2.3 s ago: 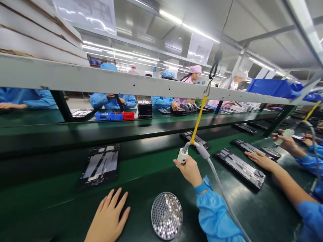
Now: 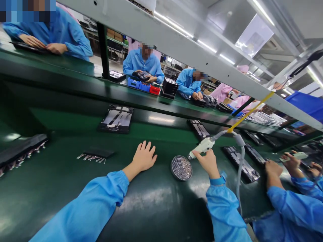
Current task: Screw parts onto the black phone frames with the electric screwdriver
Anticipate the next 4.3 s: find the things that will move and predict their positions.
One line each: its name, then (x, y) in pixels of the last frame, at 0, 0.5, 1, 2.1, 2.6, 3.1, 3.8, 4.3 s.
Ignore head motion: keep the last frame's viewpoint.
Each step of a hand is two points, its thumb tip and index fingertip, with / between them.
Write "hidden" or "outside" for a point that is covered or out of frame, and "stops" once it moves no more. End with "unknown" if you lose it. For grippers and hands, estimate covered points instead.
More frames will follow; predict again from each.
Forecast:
white electric screwdriver: (202, 147) (203, 146) (203, 146) (203, 146) (203, 146) (203, 146) (204, 144) (224, 135)
left hand: (155, 155)/(155, 147) (193, 228)/(197, 184) (181, 212)/(183, 198) unknown
right hand: (194, 150)/(199, 151) (186, 192)/(171, 167) (160, 206)/(151, 177) unknown

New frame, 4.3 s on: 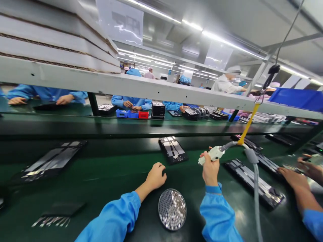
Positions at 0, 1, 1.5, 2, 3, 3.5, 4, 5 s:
white electric screwdriver: (212, 155) (203, 160) (201, 162) (204, 159) (197, 163) (170, 186) (164, 190) (155, 193)
black phone frame with silver panels: (173, 149) (136, 195) outside outside outside outside outside outside
left hand: (168, 173)/(166, 168) (108, 230)/(129, 200) (91, 217)/(90, 208) (99, 202)/(97, 196) (151, 209)/(153, 193) outside/(154, 214) (151, 239)/(152, 213) (153, 238)/(153, 214)
right hand: (204, 151)/(208, 148) (196, 160)/(194, 154) (194, 162)/(191, 154) (198, 161)/(196, 159) (193, 162)/(194, 159) (169, 196)/(168, 186) (166, 199)/(164, 191) (163, 199)/(159, 187)

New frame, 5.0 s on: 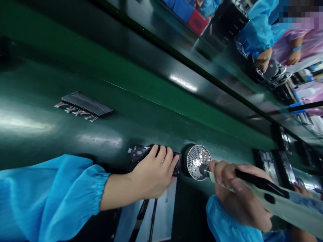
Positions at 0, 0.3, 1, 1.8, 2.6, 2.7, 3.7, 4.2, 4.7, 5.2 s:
white electric screwdriver: (270, 200) (248, 177) (237, 172) (256, 186) (249, 181) (249, 181) (233, 194) (230, 195) (230, 194) (276, 174)
black phone frame with silver panels: (150, 196) (150, 195) (149, 194) (149, 194) (149, 195) (149, 195) (144, 199) (145, 198) (143, 199) (152, 197)
left hand: (176, 176)/(177, 156) (177, 175)/(178, 155) (175, 176)/(178, 156) (175, 176)/(177, 157) (174, 175)/(177, 157) (174, 175)/(177, 157) (167, 177)/(176, 159) (167, 177)/(176, 159) (168, 173)/(175, 159) (169, 176)/(177, 164)
right hand: (228, 177)/(237, 166) (206, 161)/(212, 150) (203, 159)/(207, 150) (226, 173)/(232, 164) (217, 167)/(224, 161) (217, 166)/(223, 160) (196, 175)/(201, 165) (193, 177)/(199, 167) (191, 175)/(196, 171) (254, 162)/(268, 152)

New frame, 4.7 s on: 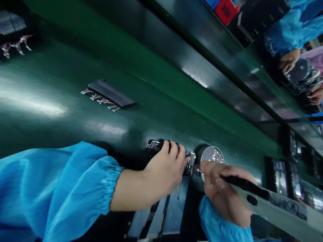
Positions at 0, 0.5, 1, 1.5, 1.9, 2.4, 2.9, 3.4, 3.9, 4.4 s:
white electric screwdriver: (265, 205) (312, 191) outside (313, 171) (302, 165) (295, 166) (322, 193) (285, 178) (281, 176) (292, 183)
black phone frame with silver panels: (163, 192) (178, 193) (195, 211) (246, 175) (258, 68) (234, 49) stops
left hand: (181, 170)/(188, 157) (183, 173)/(191, 162) (173, 182)/(181, 172) (174, 149)/(184, 145) (184, 89)/(189, 85) (178, 125)/(183, 117) (182, 129)/(184, 119) stops
right hand: (215, 177)/(224, 175) (285, 174)/(303, 166) (307, 175)/outside (296, 158)/(299, 153) (290, 156)/(287, 148) (284, 154)/(288, 149) (273, 173)/(283, 168) (246, 165)/(255, 160) (243, 163)/(252, 159) (250, 167)/(262, 162)

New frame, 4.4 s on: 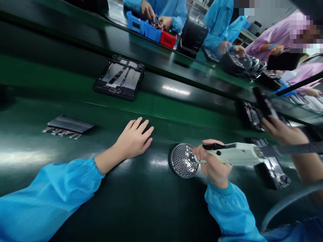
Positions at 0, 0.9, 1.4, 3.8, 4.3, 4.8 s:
white electric screwdriver: (232, 154) (238, 138) (240, 137) (244, 130) (242, 138) (243, 137)
black phone frame with silver panels: (251, 116) (251, 116) (251, 116) (190, 100) (140, 186) (138, 191)
left hand: (150, 138)/(153, 128) (150, 137)/(151, 127) (150, 137)/(151, 127) (173, 107)/(185, 102) (107, 212)/(127, 200) (88, 128)/(86, 128)
right hand: (203, 152)/(208, 144) (217, 134)/(223, 129) (218, 134)/(224, 130) (232, 130)/(232, 133) (224, 133)/(228, 131) (223, 134)/(228, 132)

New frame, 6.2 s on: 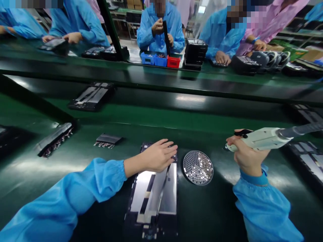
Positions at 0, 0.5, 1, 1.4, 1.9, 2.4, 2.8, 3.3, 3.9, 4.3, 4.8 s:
white electric screwdriver: (260, 140) (259, 154) (199, 164) (195, 163) (192, 162) (209, 164) (227, 165) (225, 160) (223, 161) (193, 177) (185, 179)
black phone frame with silver panels: (154, 191) (153, 205) (149, 201) (149, 200) (149, 199) (150, 197) (151, 196) (151, 196) (150, 197) (148, 201) (146, 202)
left hand: (174, 160)/(180, 153) (174, 187)/(176, 168) (177, 189)/(178, 170) (177, 189)/(178, 169) stops
right hand: (231, 137)/(239, 136) (225, 147)/(230, 140) (182, 164)/(180, 154) (181, 164)/(177, 154) (179, 162)/(176, 157) (196, 162)/(193, 150) (206, 160)/(206, 151) (205, 158)/(206, 150) (206, 158)/(206, 148) (181, 172)/(178, 161) (174, 178)/(169, 165)

